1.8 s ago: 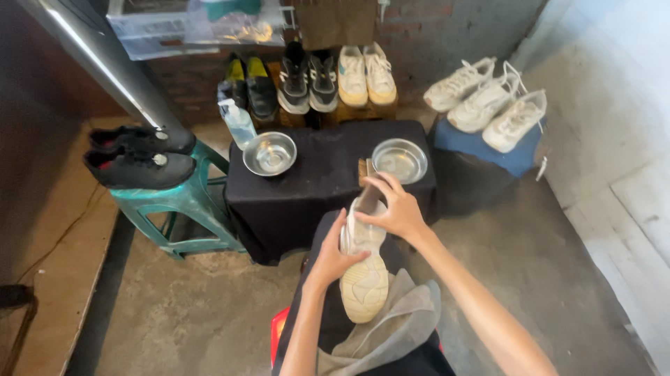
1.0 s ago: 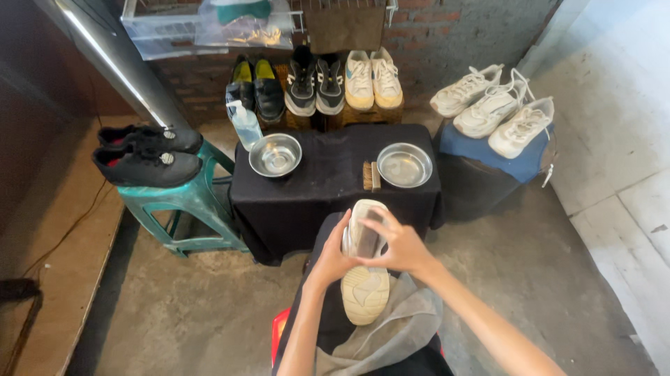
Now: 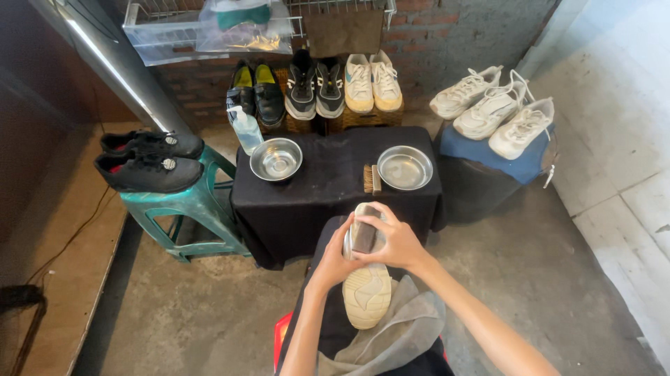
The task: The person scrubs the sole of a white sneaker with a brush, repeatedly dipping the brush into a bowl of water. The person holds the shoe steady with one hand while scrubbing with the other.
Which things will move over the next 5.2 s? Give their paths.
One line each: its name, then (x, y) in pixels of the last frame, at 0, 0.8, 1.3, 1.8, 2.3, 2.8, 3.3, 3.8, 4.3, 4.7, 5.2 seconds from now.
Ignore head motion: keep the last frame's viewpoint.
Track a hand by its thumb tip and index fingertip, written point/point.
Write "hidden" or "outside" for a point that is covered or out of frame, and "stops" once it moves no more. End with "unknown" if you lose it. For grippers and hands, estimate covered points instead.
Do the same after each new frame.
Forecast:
dark wooden scrub brush: (365, 232) (378, 196) (366, 194) (372, 194) (387, 197) (366, 209) (394, 207) (382, 208) (367, 209) (365, 212) (397, 208)
right hand: (353, 258)/(357, 221) (364, 202)/(381, 183) (345, 199)/(369, 189) (352, 197)/(376, 189) (371, 199)/(396, 193) (348, 213)/(372, 196) (379, 207)/(403, 201) (366, 210)/(391, 200) (347, 214)/(374, 197) (344, 218)/(371, 201) (380, 209)/(406, 202)

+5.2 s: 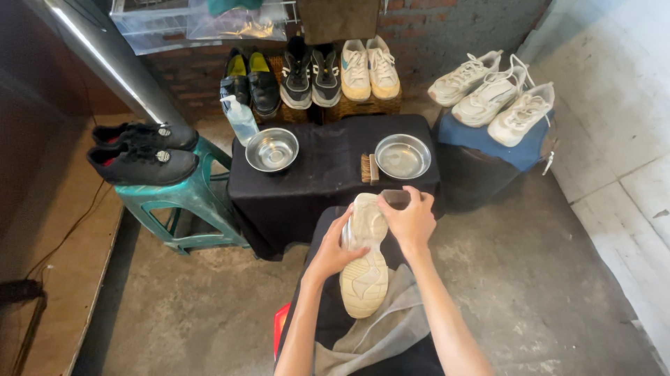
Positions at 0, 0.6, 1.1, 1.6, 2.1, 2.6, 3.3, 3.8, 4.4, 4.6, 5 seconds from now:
dark wooden scrub brush: (396, 197) (381, 203) (391, 212) (398, 201) (374, 224) (383, 209) (368, 226) (375, 197) (361, 224) (357, 229) (354, 232)
right hand: (378, 199)/(404, 191) (366, 213)/(385, 188) (374, 231)/(387, 198) (382, 212)/(398, 185) (359, 245)/(366, 208) (366, 226)/(381, 193) (352, 253)/(359, 211) (359, 217)/(373, 178) (352, 243)/(353, 202) (347, 257)/(344, 209) (350, 259)/(341, 216)

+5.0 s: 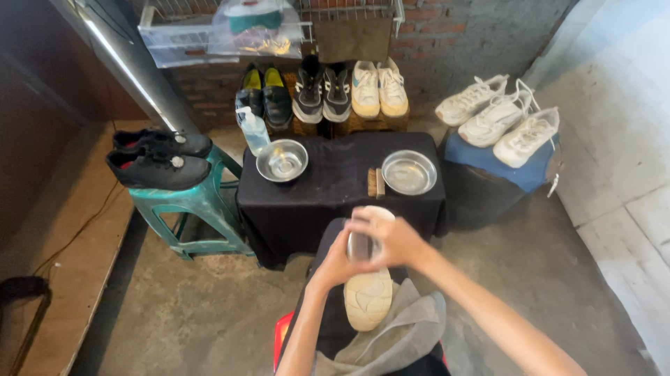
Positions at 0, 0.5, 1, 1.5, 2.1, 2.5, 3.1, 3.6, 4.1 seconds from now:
dark wooden scrub brush: (360, 243) (372, 209) (357, 239) (382, 200) (377, 224) (378, 212) (363, 222) (384, 199) (378, 210)
left hand: (382, 269)/(358, 220) (380, 273)/(359, 218) (381, 269)/(359, 220) (381, 271)/(360, 217) (374, 255)/(363, 208) (378, 255)/(361, 204) (377, 255)/(359, 208) stops
right hand: (355, 270)/(347, 227) (360, 228)/(369, 188) (350, 266)/(346, 222) (367, 212)/(385, 182) (363, 241)/(374, 202) (360, 229)/(373, 192) (348, 246)/(357, 206) (365, 203)/(388, 189) (359, 223)/(376, 188)

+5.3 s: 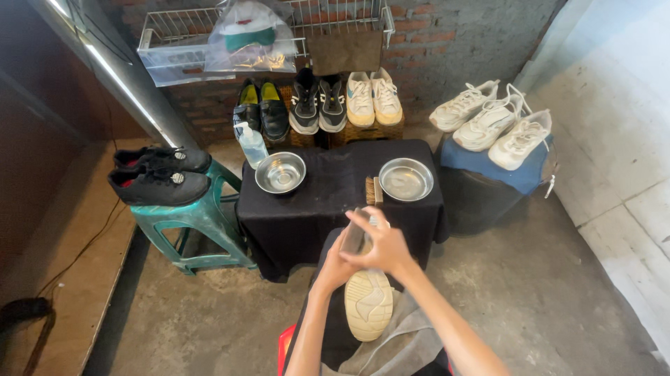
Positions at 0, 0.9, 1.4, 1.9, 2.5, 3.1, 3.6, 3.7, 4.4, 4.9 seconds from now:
dark wooden scrub brush: (355, 235) (363, 202) (389, 206) (371, 206) (400, 215) (377, 216) (397, 217) (388, 214) (399, 215) (372, 222)
right hand: (341, 261)/(348, 215) (346, 213)/(367, 193) (373, 207)/(394, 210) (349, 208)/(374, 201) (384, 214)/(413, 208) (358, 220)/(389, 201) (381, 217)/(409, 209) (372, 215)/(402, 205) (383, 215)/(411, 208) (352, 226)/(385, 205)

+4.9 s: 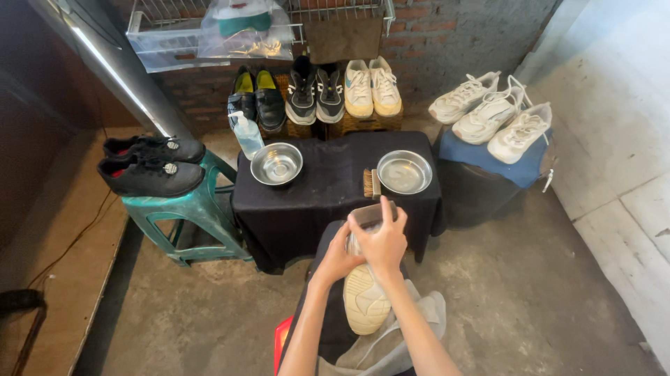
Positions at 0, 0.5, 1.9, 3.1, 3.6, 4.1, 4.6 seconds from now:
dark wooden scrub brush: (370, 214) (388, 214) (397, 207) (387, 213) (381, 224) (375, 239) (394, 220)
right hand: (349, 219)/(383, 198) (371, 218)/(402, 201) (381, 223)/(396, 190) (371, 232)/(383, 199) (369, 243)/(376, 206) (359, 265)/(364, 223) (375, 238)/(390, 202)

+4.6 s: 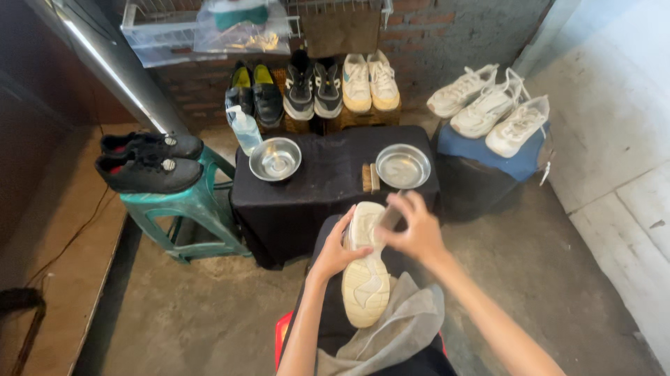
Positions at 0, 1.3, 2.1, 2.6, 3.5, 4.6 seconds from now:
dark wooden scrub brush: (393, 215) (396, 228) (381, 231) (391, 223) (385, 214) (363, 235)
right hand: (374, 233)/(389, 197) (375, 230)/(405, 216) (358, 234)/(391, 217) (370, 230)/(397, 210) (370, 238)/(375, 200) (352, 261)/(351, 216)

